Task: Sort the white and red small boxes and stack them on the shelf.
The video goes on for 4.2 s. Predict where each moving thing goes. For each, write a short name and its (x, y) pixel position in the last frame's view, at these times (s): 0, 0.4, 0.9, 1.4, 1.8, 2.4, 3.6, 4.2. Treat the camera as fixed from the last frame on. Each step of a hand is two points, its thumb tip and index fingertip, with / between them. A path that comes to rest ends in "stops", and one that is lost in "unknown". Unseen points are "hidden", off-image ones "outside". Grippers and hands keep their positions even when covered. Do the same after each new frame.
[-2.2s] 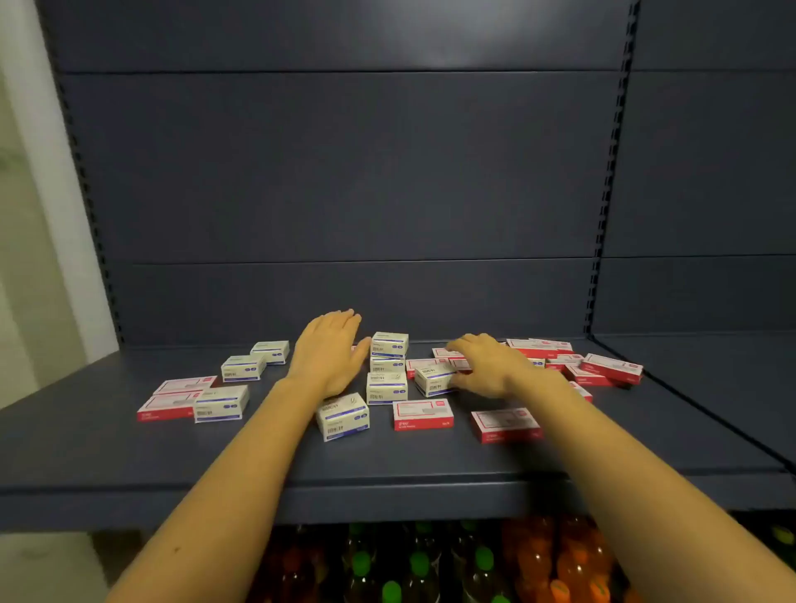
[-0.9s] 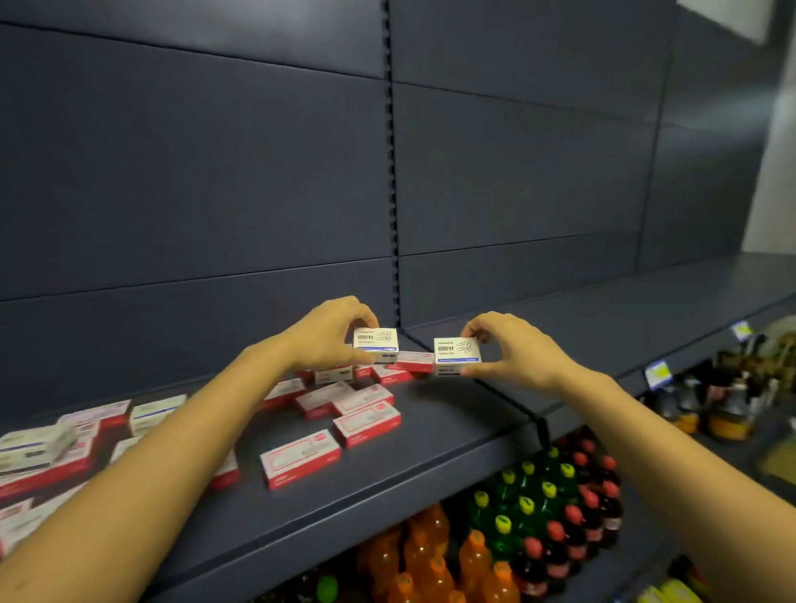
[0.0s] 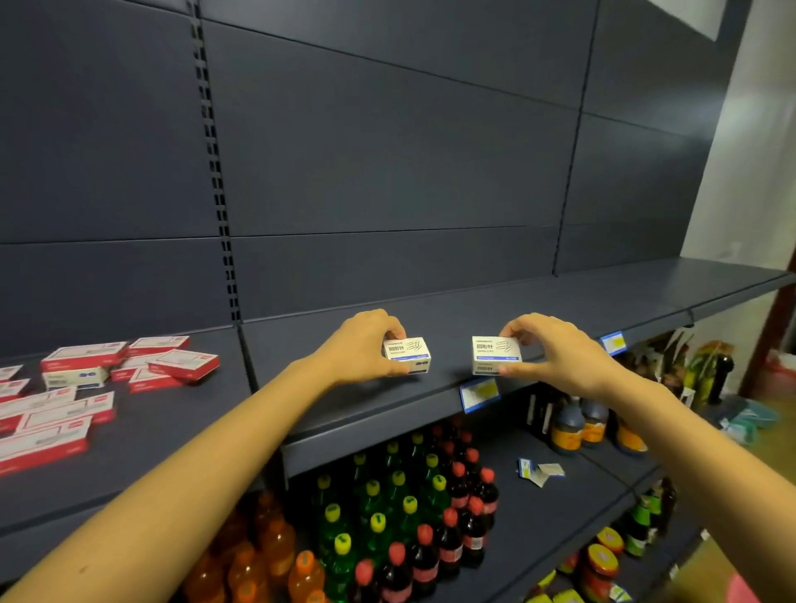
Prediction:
white box with blue stripe: (496, 354) (468, 339) (446, 346) stops
flat red and white box: (83, 356) (83, 356) (83, 356) (83, 356) (83, 356) (93, 356) (473, 309) (559, 312)
flat red and white box: (183, 363) (183, 363) (183, 363) (183, 363) (183, 363) (180, 353) (538, 312) (614, 304)
left hand: (415, 364)/(406, 335) (421, 357)/(412, 338) (348, 324)/(334, 324) (153, 373)/(134, 373) (19, 377)/(2, 372) (81, 367)/(90, 339) (475, 318)/(464, 295) (563, 318)/(547, 304)
right hand: (495, 367)/(498, 337) (471, 347)/(469, 326) (428, 322)/(414, 305) (268, 344)/(258, 330) (158, 380)/(196, 352) (171, 372)/(189, 341) (537, 327)/(530, 302) (617, 317)/(607, 300)

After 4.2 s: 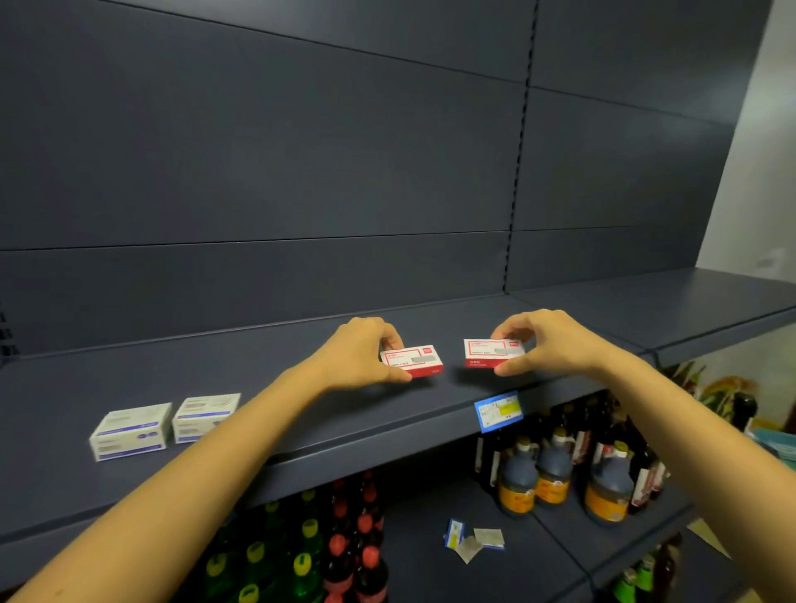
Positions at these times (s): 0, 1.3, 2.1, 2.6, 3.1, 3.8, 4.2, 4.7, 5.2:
flat red and white box: (412, 362) (450, 372) stops
flat red and white box: outside outside outside outside outside outside (137, 381) (379, 378) (443, 356)
flat red and white box: outside outside outside outside outside (32, 386) (258, 396) (493, 399) (520, 351)
left hand: (412, 373)/(401, 348) (116, 431)/(89, 426) outside outside outside outside (148, 395)/(161, 355) (386, 391)/(376, 360) (441, 363)/(428, 345)
right hand: (495, 373)/(489, 345) (255, 381)/(226, 363) outside outside outside (26, 402)/(77, 364) (269, 415)/(301, 375) (505, 416)/(518, 374) (527, 360)/(529, 339)

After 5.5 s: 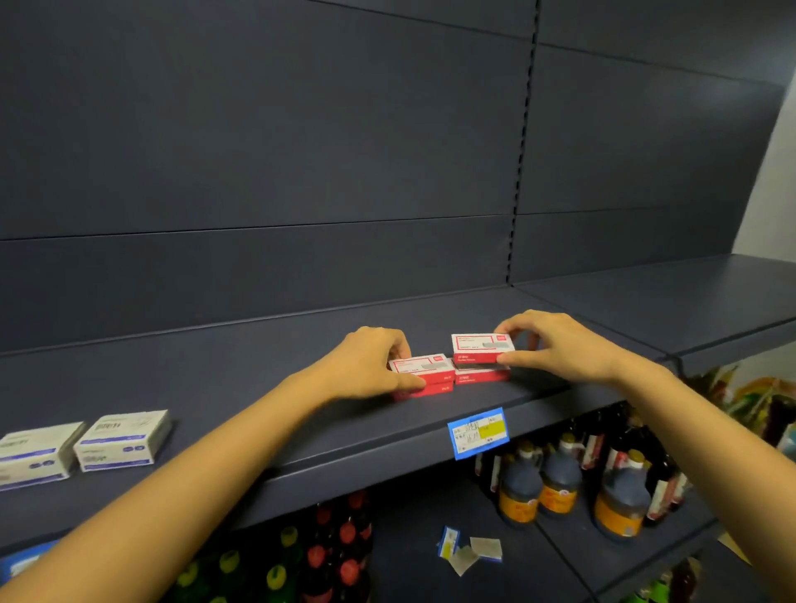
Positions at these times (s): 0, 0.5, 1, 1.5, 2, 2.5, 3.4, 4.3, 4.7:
flat red and white box: outside outside outside outside outside outside outside (220, 450) (385, 396)
flat red and white box: outside outside outside outside outside outside outside (375, 471) (521, 416)
left hand: (425, 377)/(406, 362) (305, 317)/(286, 329) outside outside outside outside outside (211, 472)/(219, 413) (381, 409)/(370, 369)
right hand: (493, 359)/(490, 338) (400, 342)/(383, 316) (144, 398)/(115, 372) outside outside outside outside (407, 488)/(419, 412) (541, 431)/(534, 379)

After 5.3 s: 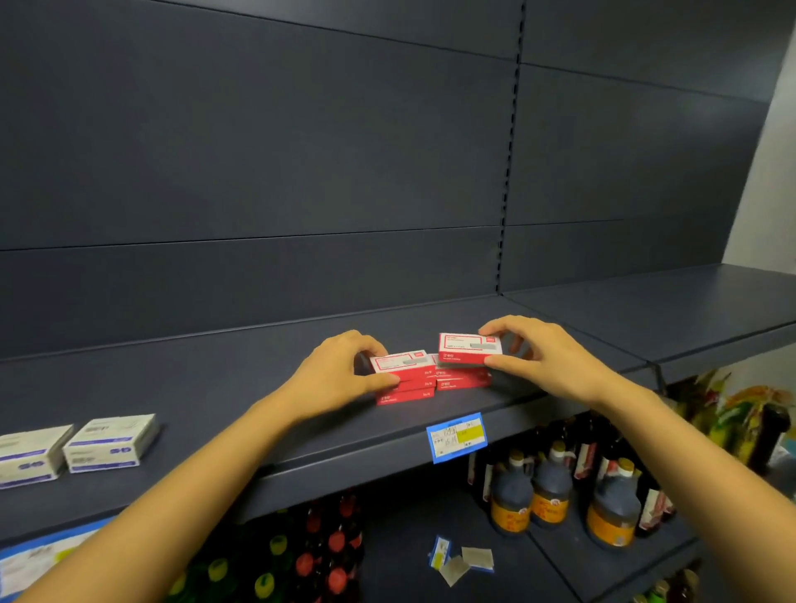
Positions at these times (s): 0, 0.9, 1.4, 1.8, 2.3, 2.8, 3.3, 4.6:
flat red and white box: (470, 348) (455, 353) stops
flat red and white box: outside outside outside outside outside outside outside (133, 481)
flat red and white box: outside outside outside outside outside outside outside (275, 511)
left hand: (397, 376)/(389, 358) (63, 431)/(44, 418) outside unknown
right hand: (485, 356)/(477, 332) (216, 386)/(187, 360) outside outside outside outside outside (291, 523)/(313, 444)

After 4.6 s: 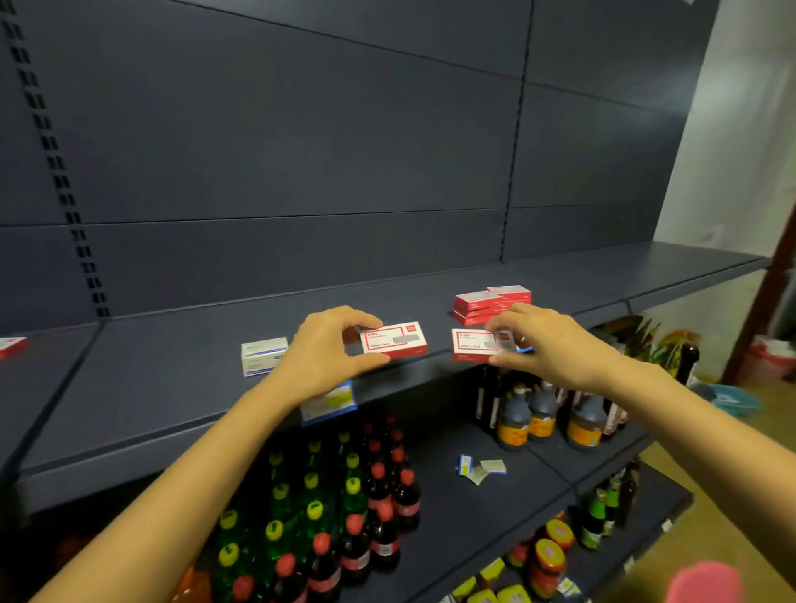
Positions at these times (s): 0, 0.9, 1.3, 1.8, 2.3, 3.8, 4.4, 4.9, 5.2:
white box with blue stripe: outside outside outside outside outside outside outside (80, 348) (230, 326)
flat red and white box: (393, 341) (486, 323) stops
flat red and white box: (483, 344) (527, 317) (520, 315) (527, 315) stops
flat red and white box: outside outside outside outside outside outside outside (9, 310) (134, 305)
left hand: (388, 354)/(385, 320) (487, 329)/(472, 320) (478, 304)/(462, 307) (375, 335)/(353, 338) (119, 439)/(75, 447) outside outside outside (117, 318)/(122, 291)
right hand: (485, 354)/(479, 322) (535, 321)/(535, 303) (525, 309)/(514, 297) (432, 320)/(413, 310) (234, 392)/(207, 377) outside outside (59, 369)/(91, 334) (217, 344)/(238, 310)

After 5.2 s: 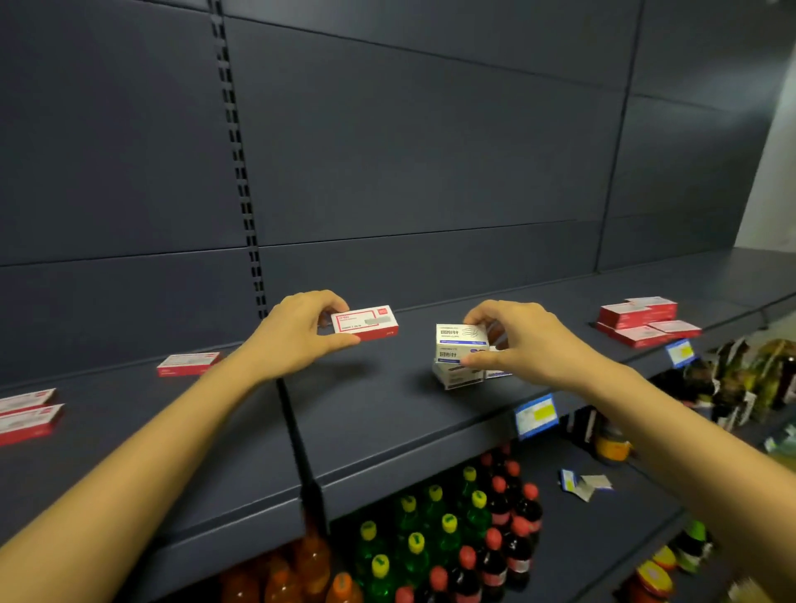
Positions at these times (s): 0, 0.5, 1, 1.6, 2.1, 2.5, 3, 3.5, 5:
white box with blue stripe: (461, 343) (499, 339) stops
flat red and white box: (364, 323) (447, 318) (556, 295) (648, 329) (637, 329) (637, 329) hidden hidden hidden
flat red and white box: (25, 402) (25, 402) (25, 402) (25, 402) (25, 402) (25, 402) (25, 402) (25, 402) (67, 387)
flat red and white box: (27, 424) (27, 424) (27, 424) (27, 424) (27, 424) (27, 424) (27, 424) (27, 424) (178, 395)
left hand: (360, 336)/(353, 310) (448, 328)/(435, 305) (561, 302)/(546, 283) (655, 334)/(631, 314) (611, 326)/(585, 314) (488, 382)/(452, 367) (144, 582)/(95, 550) outside (30, 407)/(49, 367)
right hand: (456, 360)/(462, 328) (503, 350)/(503, 326) (613, 310)/(595, 302) (726, 300)/(704, 294) (666, 303)/(643, 295) (559, 341)/(531, 327) (316, 436)/(282, 416) (52, 436)/(49, 404) (181, 411)/(207, 374)

